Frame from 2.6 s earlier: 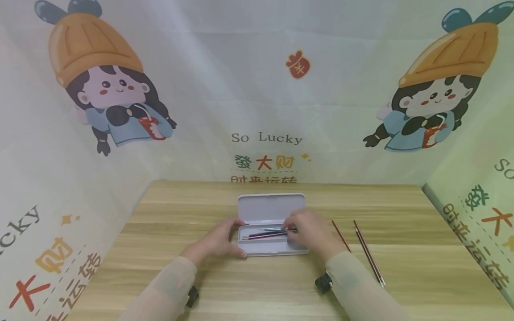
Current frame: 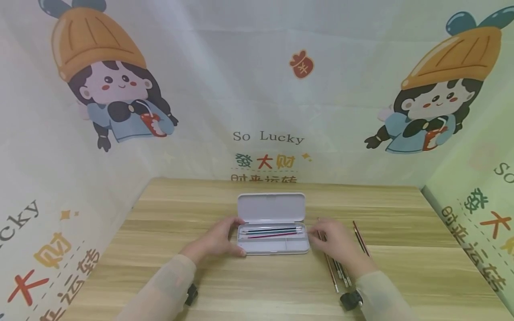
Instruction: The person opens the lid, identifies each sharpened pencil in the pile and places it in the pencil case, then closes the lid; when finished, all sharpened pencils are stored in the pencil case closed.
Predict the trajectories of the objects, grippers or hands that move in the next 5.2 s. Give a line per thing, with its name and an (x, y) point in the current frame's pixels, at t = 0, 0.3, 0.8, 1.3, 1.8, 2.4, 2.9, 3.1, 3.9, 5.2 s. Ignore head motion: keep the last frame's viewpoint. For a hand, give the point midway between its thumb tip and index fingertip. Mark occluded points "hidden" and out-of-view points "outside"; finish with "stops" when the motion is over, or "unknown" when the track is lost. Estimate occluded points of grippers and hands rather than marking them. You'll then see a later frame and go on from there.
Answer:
silver striped pencil: (341, 266) (341, 266) (341, 266) (339, 253) (339, 252) (333, 238) (327, 235) (322, 234) (298, 232) (267, 233)
right hand: (300, 230) (309, 232) (316, 235) (318, 234) (319, 234) (320, 233) (315, 229) (310, 229) (287, 227) (257, 227)

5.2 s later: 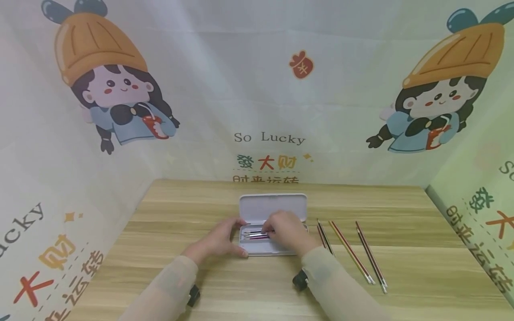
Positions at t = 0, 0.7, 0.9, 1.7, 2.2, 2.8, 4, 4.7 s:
dark striped pencil: (324, 237) (324, 237) (324, 237) (324, 237) (324, 237) (333, 253) (334, 243) (326, 240)
right hand: (259, 228) (266, 231) (272, 233) (300, 236) (313, 235) (318, 234) (320, 231) (314, 233)

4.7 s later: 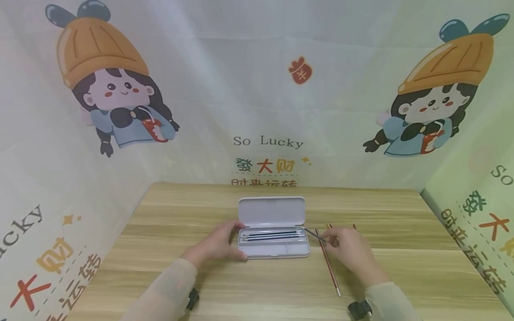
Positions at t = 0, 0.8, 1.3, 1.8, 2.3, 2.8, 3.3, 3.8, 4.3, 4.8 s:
dark striped pencil: (325, 242) (306, 238) (289, 235) (275, 235) (269, 237) (273, 239) stops
right hand: (313, 235) (296, 233) (283, 229) (270, 228) (262, 231) (269, 223) (288, 203) (309, 209) (324, 217) (338, 228)

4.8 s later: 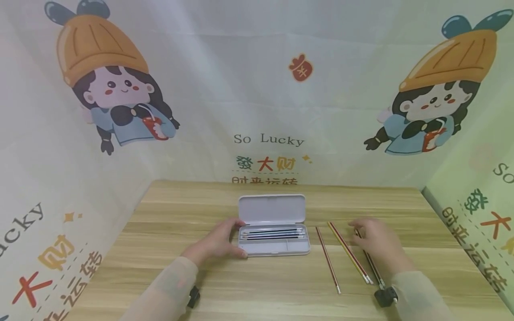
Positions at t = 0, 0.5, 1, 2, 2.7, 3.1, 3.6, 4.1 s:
black striped pencil: (369, 261) (369, 261) (367, 260) (355, 239) (321, 235) (300, 230) (274, 231) (265, 233)
right hand: (338, 226) (345, 232) (343, 235) (338, 230) (306, 229) (289, 227) (266, 227) (254, 229)

